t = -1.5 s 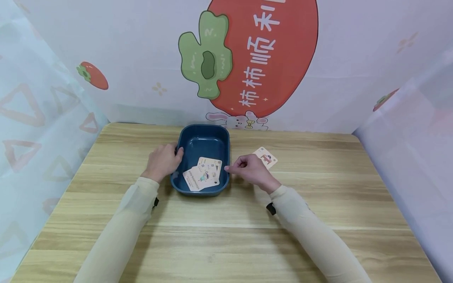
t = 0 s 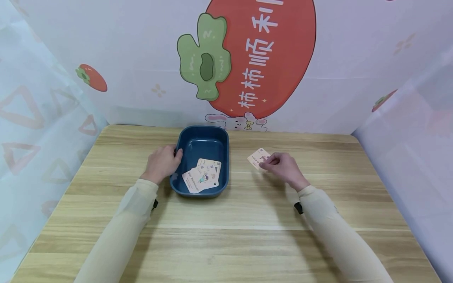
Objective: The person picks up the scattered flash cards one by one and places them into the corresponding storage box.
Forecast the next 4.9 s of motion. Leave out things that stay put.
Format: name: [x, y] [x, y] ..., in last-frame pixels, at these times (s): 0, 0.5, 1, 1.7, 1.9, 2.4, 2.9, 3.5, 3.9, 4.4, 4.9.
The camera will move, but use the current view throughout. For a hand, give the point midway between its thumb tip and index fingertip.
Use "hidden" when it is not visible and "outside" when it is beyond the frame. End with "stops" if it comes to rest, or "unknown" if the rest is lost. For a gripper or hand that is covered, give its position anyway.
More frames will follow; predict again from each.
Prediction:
flash card with a brown horse picture: [262, 160] [262, 160] [262, 159] [262, 160] [263, 160] [262, 160] [263, 160] [261, 160] [260, 159] [256, 158] [251, 157]
right hand: [264, 166] [271, 164] [270, 165] [268, 166] [268, 167] [268, 169] [273, 164] [275, 163] [274, 163] [271, 161] [266, 160]

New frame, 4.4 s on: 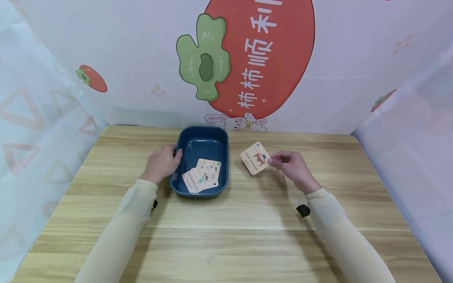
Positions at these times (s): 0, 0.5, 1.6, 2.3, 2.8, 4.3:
flash card with a brown horse picture: [256, 158] [251, 157] [236, 157] [230, 162] [223, 166] [211, 173]
right hand: [270, 161] [266, 160] [251, 160] [245, 166] [238, 169] [225, 171]

